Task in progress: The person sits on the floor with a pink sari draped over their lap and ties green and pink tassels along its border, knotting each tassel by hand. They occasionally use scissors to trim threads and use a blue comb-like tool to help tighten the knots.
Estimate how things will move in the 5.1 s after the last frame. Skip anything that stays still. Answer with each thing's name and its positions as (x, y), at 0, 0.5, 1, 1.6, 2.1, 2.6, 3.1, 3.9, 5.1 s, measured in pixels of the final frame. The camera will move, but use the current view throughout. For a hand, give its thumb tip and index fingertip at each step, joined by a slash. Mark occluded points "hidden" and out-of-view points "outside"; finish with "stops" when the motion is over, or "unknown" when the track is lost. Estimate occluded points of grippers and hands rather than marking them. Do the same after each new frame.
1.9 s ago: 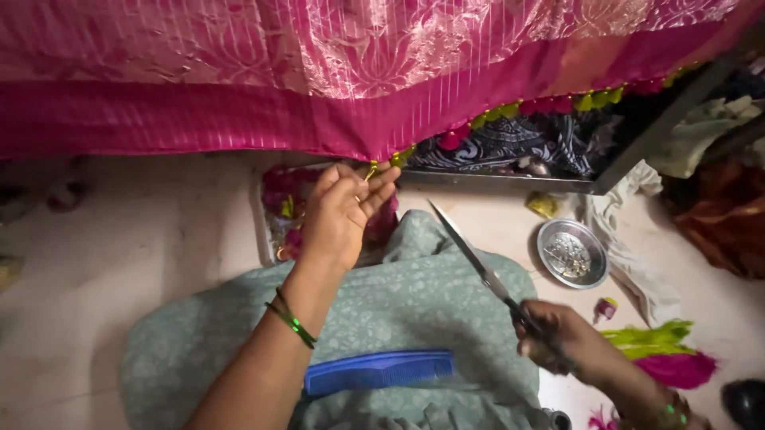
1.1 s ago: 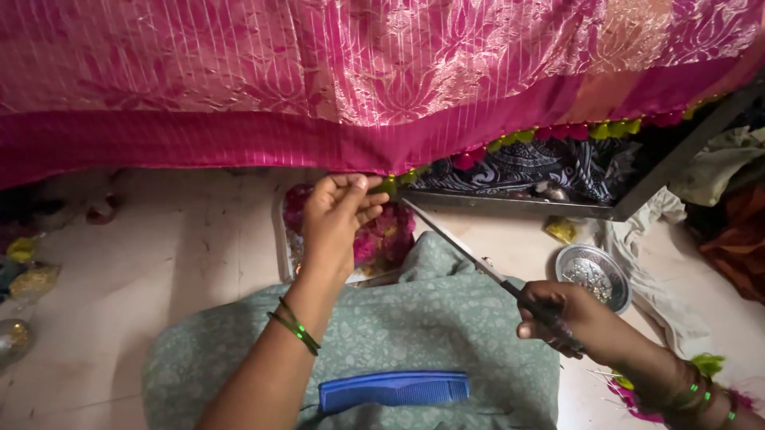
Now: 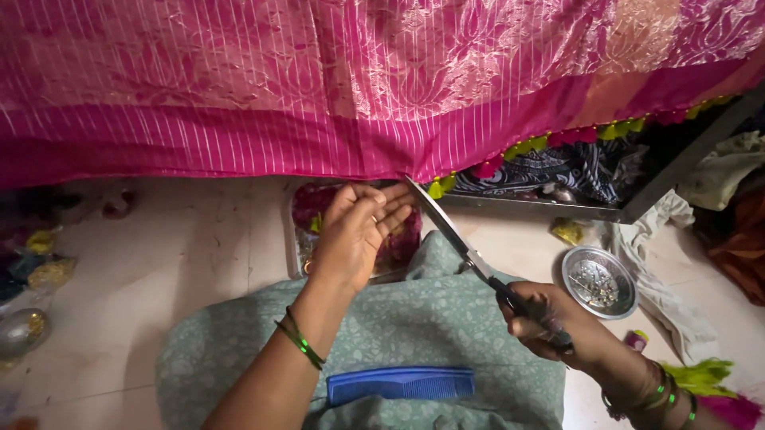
black-handled scissors: (480, 266) (467, 272) (435, 240) (506, 258) (529, 234) (473, 211) (469, 214) (456, 331) (456, 331)
pink sari with tassels: (385, 81) (377, 75) (377, 75) (385, 78) (387, 80) (391, 79) (389, 83) (392, 88) (376, 97)
needle with green thread end: hidden hidden hidden (396, 202) (401, 233) (402, 245) (396, 250) (393, 252) (384, 253)
left hand: (377, 196)/(378, 195) (354, 209)/(349, 208) (337, 227)/(334, 228) (379, 167)/(385, 161) (406, 194)/(413, 197) (404, 209)/(410, 217) (401, 211)/(406, 215) (380, 232)/(389, 229) (388, 168)/(403, 178)
right hand: (510, 328)/(517, 325) (488, 334)/(502, 320) (468, 292)/(470, 280) (528, 315)/(547, 295) (554, 298)/(570, 271) (495, 271)/(513, 229) (499, 272)/(513, 240) (409, 268)/(403, 251) (382, 266)/(377, 271)

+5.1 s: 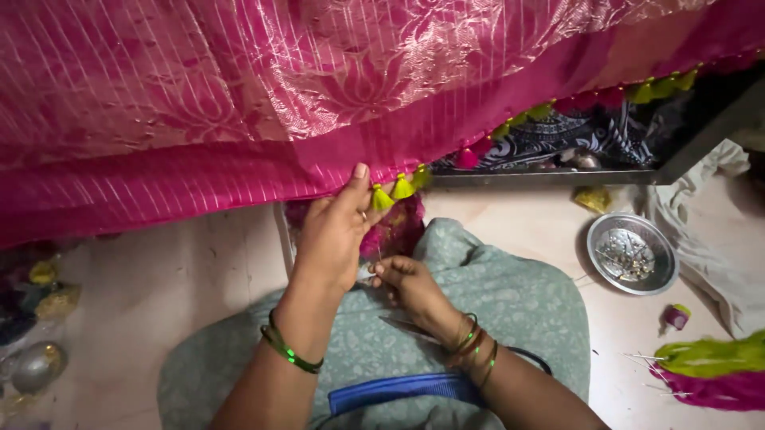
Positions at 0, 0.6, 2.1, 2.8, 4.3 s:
black-handled scissors: (438, 338) (438, 338) (540, 272) (525, 241) (538, 235)
pink sari with tassels: (347, 84) (357, 93) (364, 92) stops
needle with green thread end: (379, 254) (505, 215) hidden hidden hidden
left hand: (358, 173)/(380, 181) (388, 184)/(403, 190) (404, 199)/(408, 192) (401, 208)/(407, 205) (400, 201)/(404, 192)
right hand: (379, 268)/(375, 273) (506, 219)/(496, 218) (604, 336)/(599, 310) (594, 301)/(590, 253) (608, 293)/(604, 257)

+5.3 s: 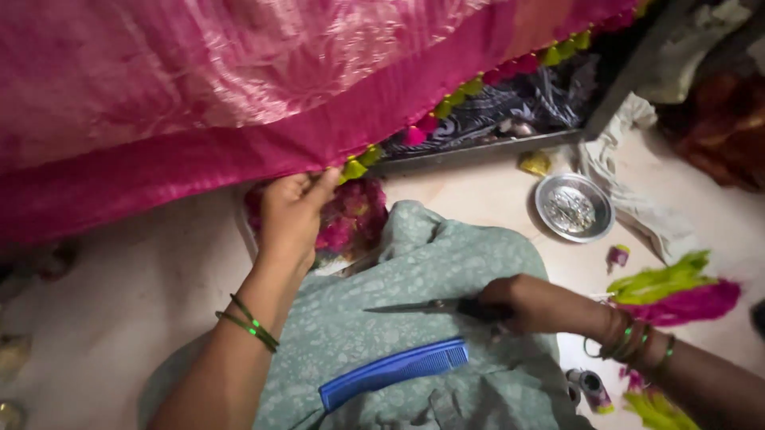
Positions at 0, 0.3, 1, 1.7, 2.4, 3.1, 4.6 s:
blue comb: (393, 370) (393, 370) (393, 370) (393, 370) (393, 370) (444, 297) (473, 275)
pink sari with tassels: (269, 81) (276, 92) (296, 86) (316, 80) stops
pink thread bundle on a needle: hidden hidden (664, 299) (585, 284) (437, 258) (380, 240) (473, 276)
left hand: (338, 174)/(338, 166) (318, 163)/(311, 180) (279, 214)/(281, 213) (321, 227)/(319, 227) (408, 261)/(411, 250) (394, 196)/(393, 183) (405, 299)/(406, 302)
right hand: (505, 329)/(483, 308) (554, 300)/(542, 282) (615, 334)/(619, 326) (761, 295)/(764, 295) (449, 279)/(449, 269) (485, 329)/(479, 304) (535, 301)/(539, 279)

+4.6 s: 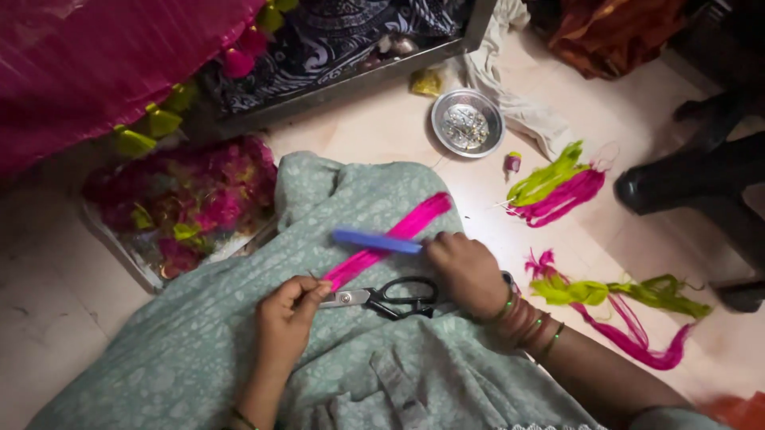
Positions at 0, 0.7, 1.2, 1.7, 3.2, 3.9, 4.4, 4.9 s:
blue comb: (385, 242) (422, 195) (369, 246) (413, 213) (330, 301) stops
pink sari with tassels: (108, 62) (108, 62) (108, 62) (108, 62) (108, 62) (116, 22) (88, 35) (109, 4)
pink thread bundle on a needle: (385, 244) (378, 249) (374, 242) (370, 247) (346, 220) (333, 175) (307, 171) (322, 162)
left hand: (321, 291)/(323, 293) (311, 301)/(314, 301) (305, 300)/(308, 301) (303, 305)/(306, 304) (311, 270)/(310, 267) (286, 129)/(277, 113) (275, 143)/(257, 127) (276, 118)/(287, 118)
right hand: (450, 249)/(449, 227) (459, 235)/(457, 219) (440, 252)/(430, 232) (454, 247)/(442, 228) (432, 87)/(420, 88) (339, 128)/(331, 130) (314, 135)/(305, 141) (303, 130)/(298, 129)

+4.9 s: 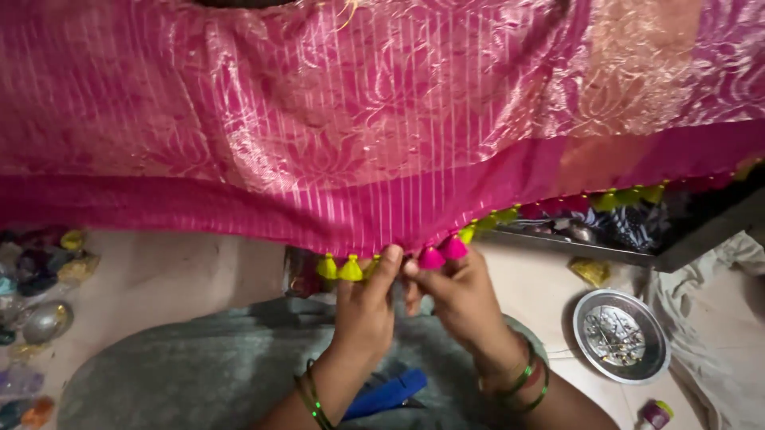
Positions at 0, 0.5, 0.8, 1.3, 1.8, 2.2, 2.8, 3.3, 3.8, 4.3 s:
pink sari with tassels: (347, 125) (339, 120) (344, 110) (342, 119) (339, 124) (341, 136) (338, 131) (343, 129) (329, 126) (338, 124)
pink thread bundle on a needle: (410, 294) (392, 280) (381, 271) (389, 270) (489, 170) (539, 259) (387, 317) (374, 275) (379, 288) (392, 278)
left hand: (394, 251)/(403, 253) (393, 249)/(400, 250) (383, 234)/(396, 238) (387, 235)/(408, 231) (381, 230)/(394, 215) (392, 262)/(401, 257) (382, 258)/(398, 263) (365, 277)/(374, 257) (387, 262)/(391, 258) (376, 263)/(376, 252)
right hand: (411, 263)/(409, 259) (407, 249)/(408, 238) (395, 249)/(391, 247) (432, 223)/(446, 225) (735, 63)/(718, 72) outside/(748, 245) (422, 340)/(412, 338) (405, 256)/(393, 258) (397, 235)/(379, 233) (409, 247)/(397, 248)

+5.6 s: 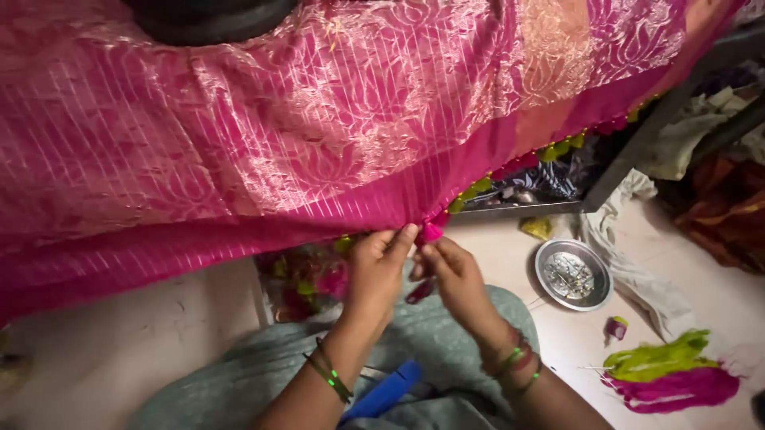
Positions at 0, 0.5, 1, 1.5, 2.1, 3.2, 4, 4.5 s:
pink sari with tassels: (323, 131) (320, 147) (326, 148) (337, 147) (334, 149) (340, 154) stops
pink thread bundle on a needle: (421, 287) (418, 279) (415, 271) (424, 252) (413, 247) (431, 261) (425, 262) (425, 263)
thin gold thread: (331, 33) (397, 152) (440, 230) (470, 285) hidden (458, 278) (435, 293) (409, 284)
left hand: (412, 228)/(421, 243) (423, 239)/(425, 234) (422, 238)/(429, 244) (418, 236)/(431, 239) (403, 232)/(413, 235) (425, 244)/(440, 249) (417, 247)/(430, 250) (418, 246)/(432, 251)
right hand: (427, 249)/(418, 257) (350, 52)/(351, 32) (443, 203)/(439, 207) (502, 285)/(498, 286) (649, 271)/(640, 276) (495, 287)/(489, 276) (480, 315)/(476, 304) (630, 260)/(620, 262)

